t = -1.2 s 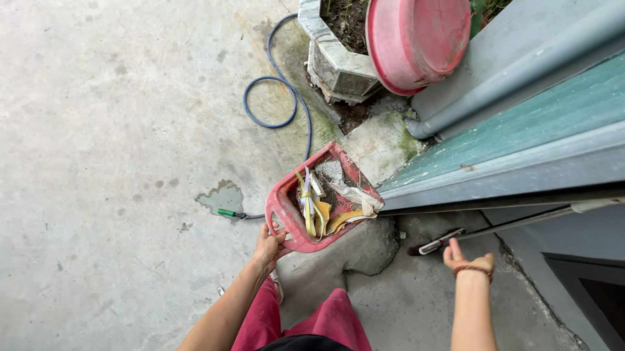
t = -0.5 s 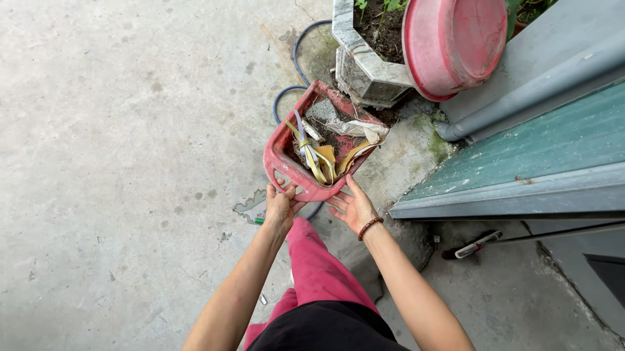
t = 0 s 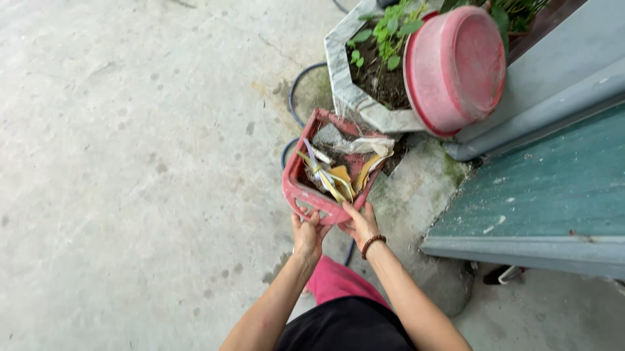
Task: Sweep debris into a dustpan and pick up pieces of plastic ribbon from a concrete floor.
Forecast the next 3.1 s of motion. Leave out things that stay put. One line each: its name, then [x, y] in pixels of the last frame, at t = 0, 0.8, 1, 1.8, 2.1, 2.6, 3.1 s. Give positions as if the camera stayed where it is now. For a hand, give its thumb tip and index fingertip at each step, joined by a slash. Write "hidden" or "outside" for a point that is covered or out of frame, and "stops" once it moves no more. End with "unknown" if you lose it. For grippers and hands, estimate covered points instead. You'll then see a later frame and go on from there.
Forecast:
red plastic dustpan with debris: [334, 166] [314, 144] [309, 135] [320, 86] [329, 78] [339, 50] [330, 10]
left hand: [317, 218]/[307, 212] [294, 182]/[282, 172] [280, 175]/[269, 166] [220, 111]/[217, 107] [222, 90]/[219, 86] [267, 36]/[267, 34] [272, 31]/[271, 36]
right hand: [345, 203]/[353, 199] [324, 179]/[330, 174] [315, 170]/[321, 166] [309, 108]/[315, 108] [321, 98]/[324, 99] [340, 61]/[338, 66] [267, 67]/[266, 75]

